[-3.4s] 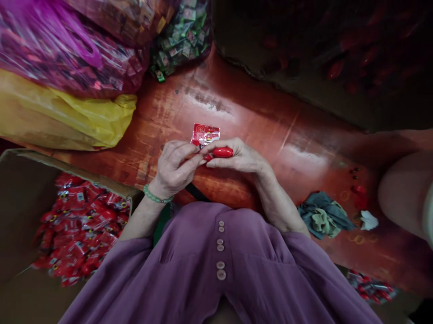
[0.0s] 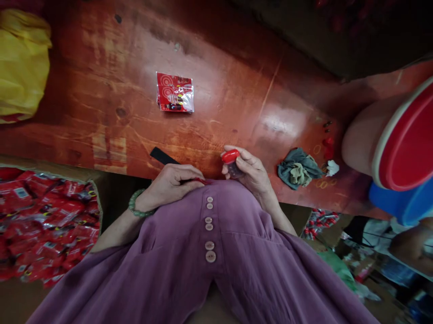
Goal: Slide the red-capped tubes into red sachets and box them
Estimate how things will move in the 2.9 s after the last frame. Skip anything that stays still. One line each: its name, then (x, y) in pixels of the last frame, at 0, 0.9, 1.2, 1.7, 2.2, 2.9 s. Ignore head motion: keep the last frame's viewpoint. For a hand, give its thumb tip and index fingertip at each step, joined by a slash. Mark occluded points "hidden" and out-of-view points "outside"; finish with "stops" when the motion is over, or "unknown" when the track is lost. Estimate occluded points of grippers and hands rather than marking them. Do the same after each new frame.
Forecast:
red-capped tube: (231, 159) (224, 157) (233, 153) (227, 159) (225, 153) (224, 149)
red sachet: (196, 180) (203, 163) (207, 160) (206, 159) (203, 151) (206, 154)
left hand: (205, 183)/(209, 185) (213, 169)/(213, 162) (214, 166)/(215, 158) (212, 158)/(214, 160) (209, 156)/(204, 168) (209, 153)/(210, 155)
right hand: (234, 159)/(224, 148) (224, 165)/(215, 150) (232, 159)/(226, 145) (225, 165)/(216, 151) (223, 159)/(217, 144) (229, 155)/(216, 145)

